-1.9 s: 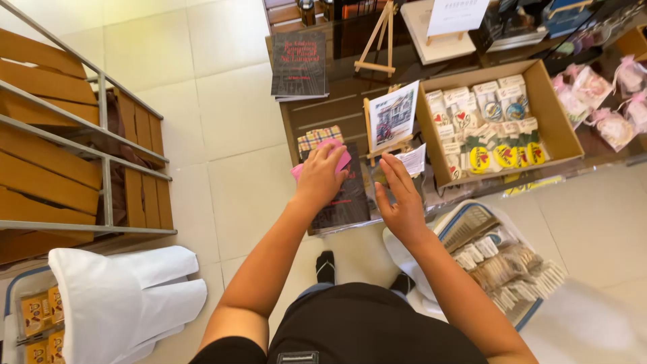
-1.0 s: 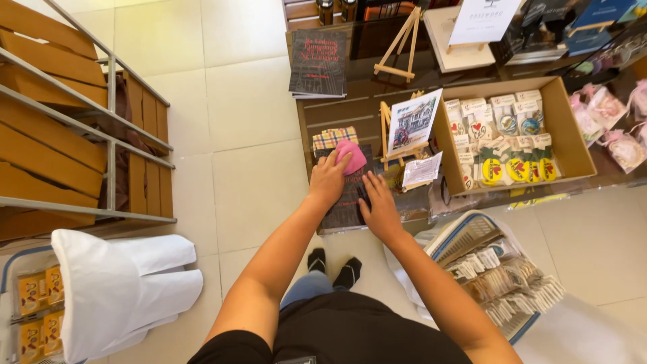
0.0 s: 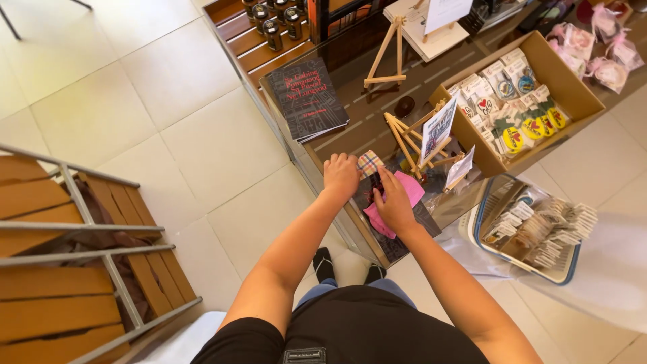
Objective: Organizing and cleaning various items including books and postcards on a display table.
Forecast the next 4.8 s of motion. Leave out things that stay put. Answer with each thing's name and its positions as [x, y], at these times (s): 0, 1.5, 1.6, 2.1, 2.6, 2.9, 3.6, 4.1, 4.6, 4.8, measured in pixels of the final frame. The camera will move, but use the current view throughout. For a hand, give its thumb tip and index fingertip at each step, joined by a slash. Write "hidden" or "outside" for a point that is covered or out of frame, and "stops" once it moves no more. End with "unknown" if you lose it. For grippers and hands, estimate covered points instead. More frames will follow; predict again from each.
pink cloth: [394, 202] [394, 202] [394, 202] [394, 202] [394, 202] [394, 202] [388, 194] [362, 201] [348, 146] [361, 156]
folded plaid cloth: [364, 165] [345, 160] [342, 161] [365, 134] [344, 151] [351, 147] [353, 152] stops
black book with red title: [402, 224] [402, 224] [402, 224] [402, 224] [402, 224] [402, 224] [392, 220] [386, 214] [362, 178] [352, 150]
left hand: [360, 175]/[354, 163] [349, 185]/[350, 164] [346, 187]/[346, 168] [368, 157]/[371, 143] [337, 173]/[348, 160] [359, 165]/[367, 154] [385, 210]/[385, 184] [366, 215]/[355, 188] [351, 168]/[346, 137] [349, 181]/[359, 151]
right hand: [375, 191]/[378, 167] [352, 181]/[350, 167] [348, 184]/[347, 169] [367, 156]/[374, 146] [346, 175]/[352, 165] [386, 179]/[386, 173] [404, 198]/[413, 182] [399, 206]/[405, 205] [381, 167]/[379, 154] [382, 152]/[382, 138]

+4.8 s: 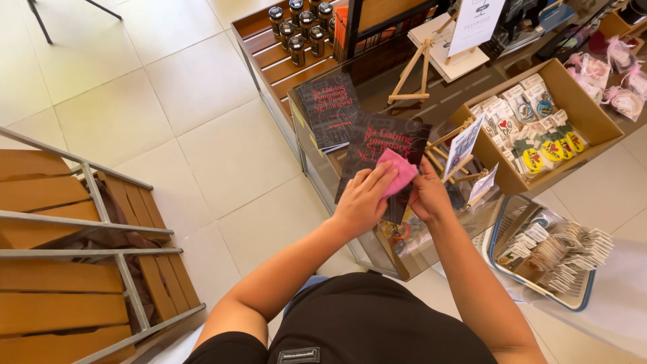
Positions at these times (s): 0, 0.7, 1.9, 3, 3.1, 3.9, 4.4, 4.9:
pink cloth: [395, 172] [358, 115] [317, 118] [334, 117] [342, 111] [371, 88] [335, 122] [358, 128]
black book with red title: [382, 165] [381, 159] [402, 101] [344, 121] [350, 123] [354, 133] [374, 108] [378, 131]
left hand: [382, 196]/[395, 167] [345, 137]/[356, 108] [318, 123]/[309, 93] [327, 128]/[328, 97] [335, 126]/[337, 95] [368, 108]/[370, 77] [333, 128]/[331, 101] [363, 130]/[365, 100]
right hand: [412, 168]/[412, 155] [409, 161]/[410, 149] [431, 122]/[433, 113] [390, 108]/[358, 106] [388, 116]/[365, 114] [388, 123]/[380, 111] [417, 109]/[395, 96] [372, 139]/[383, 125]

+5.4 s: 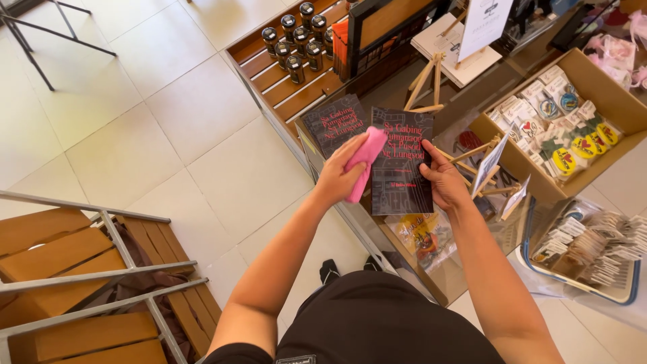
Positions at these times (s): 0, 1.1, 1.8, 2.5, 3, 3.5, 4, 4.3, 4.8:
pink cloth: [365, 162] [413, 230] stops
black book with red title: [401, 162] [404, 173] [412, 196] [402, 186] stops
small wooden easel: [427, 86] [427, 86] [427, 86] [419, 77] [413, 72] [356, 105] [346, 120] stops
left hand: [364, 166]/[368, 136] [382, 208]/[384, 207] [383, 142]/[385, 141] [400, 100]/[398, 93] [395, 94]/[395, 90] [346, 130]/[345, 123] [332, 142]/[329, 131] [342, 170]/[327, 154] [338, 159]/[318, 148]
right hand: [421, 165]/[427, 142] [427, 174]/[425, 152] [421, 170]/[422, 152] [426, 102]/[442, 93] [421, 100]/[429, 91] [374, 132]/[373, 117] [377, 136]/[373, 123] [383, 136]/[374, 126] [381, 133]/[379, 113]

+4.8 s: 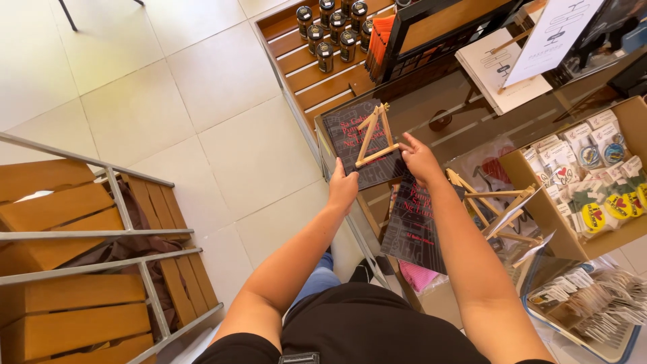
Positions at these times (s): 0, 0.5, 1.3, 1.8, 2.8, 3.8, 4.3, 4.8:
black book with red title: [419, 224] [419, 224] [419, 224] [419, 224] [418, 202] [406, 123] [390, 118] [384, 117]
stack of black books with red titles: [364, 143] [364, 137] [367, 134] [377, 158] stops
left hand: [356, 175]/[337, 157] [363, 172]/[348, 152] [342, 131]/[322, 124] [341, 136]/[322, 124] [387, 201]/[386, 191] [365, 150]/[362, 141] [353, 145]/[350, 138] [352, 145]/[348, 139]
right hand: [406, 153]/[408, 131] [405, 148]/[403, 125] [407, 147]/[407, 119] [417, 146]/[414, 123] [438, 211]/[456, 193] [421, 120]/[425, 106] [405, 114]/[408, 106] [402, 115]/[404, 108]

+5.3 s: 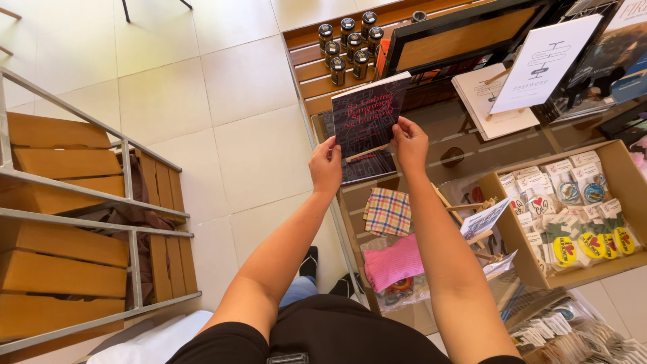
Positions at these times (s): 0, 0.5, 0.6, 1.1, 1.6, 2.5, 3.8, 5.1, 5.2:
pink cloth: [394, 262] [394, 262] [394, 262] [394, 262] [394, 262] [394, 262] [386, 249] [469, 317] [465, 313]
folded plaid cloth: [387, 211] [387, 211] [387, 211] [387, 211] [387, 211] [387, 211] [382, 203] [427, 275] [422, 283]
left hand: [337, 147]/[336, 139] [338, 145]/[337, 136] [339, 145]/[337, 135] [345, 163]/[340, 159] [347, 158]/[334, 149] [346, 154]/[336, 148] [381, 218]/[393, 203] [436, 295]/[445, 274] [432, 309]/[440, 283]
right hand: [395, 126]/[397, 120] [397, 124]/[399, 118] [397, 126]/[399, 118] [398, 150]/[409, 139] [392, 144]/[404, 133] [395, 144]/[404, 136] [363, 246]/[392, 234] [463, 324]/[469, 300] [459, 321]/[463, 298]

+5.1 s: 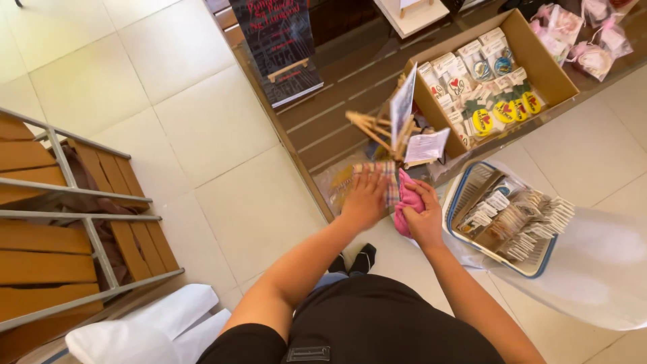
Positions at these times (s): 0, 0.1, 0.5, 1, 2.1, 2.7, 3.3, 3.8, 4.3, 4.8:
pink cloth: [408, 202] [405, 200] [390, 186] [398, 181] [396, 187] stops
folded plaid cloth: [375, 184] [371, 192] [359, 191] [371, 191] [360, 193] stops
wooden easel with picture postcard: [395, 116] [395, 116] [395, 116] [395, 116] [394, 119] [372, 102] [367, 102] stops
left hand: [383, 197]/[388, 176] [381, 209]/[384, 185] [377, 205]/[376, 181] [378, 173]/[377, 168] [368, 132]/[363, 129] [348, 115]/[345, 112] [365, 131]/[358, 123] [352, 125]/[350, 121] stops
right hand: [404, 209]/[405, 186] [401, 208]/[400, 186] [389, 198]/[381, 182] [392, 194]/[385, 182] [420, 154]/[420, 134] [393, 148]/[394, 126] [372, 143]/[380, 127] [379, 136]/[389, 118] [377, 131]/[382, 119] [375, 128]/[379, 113]

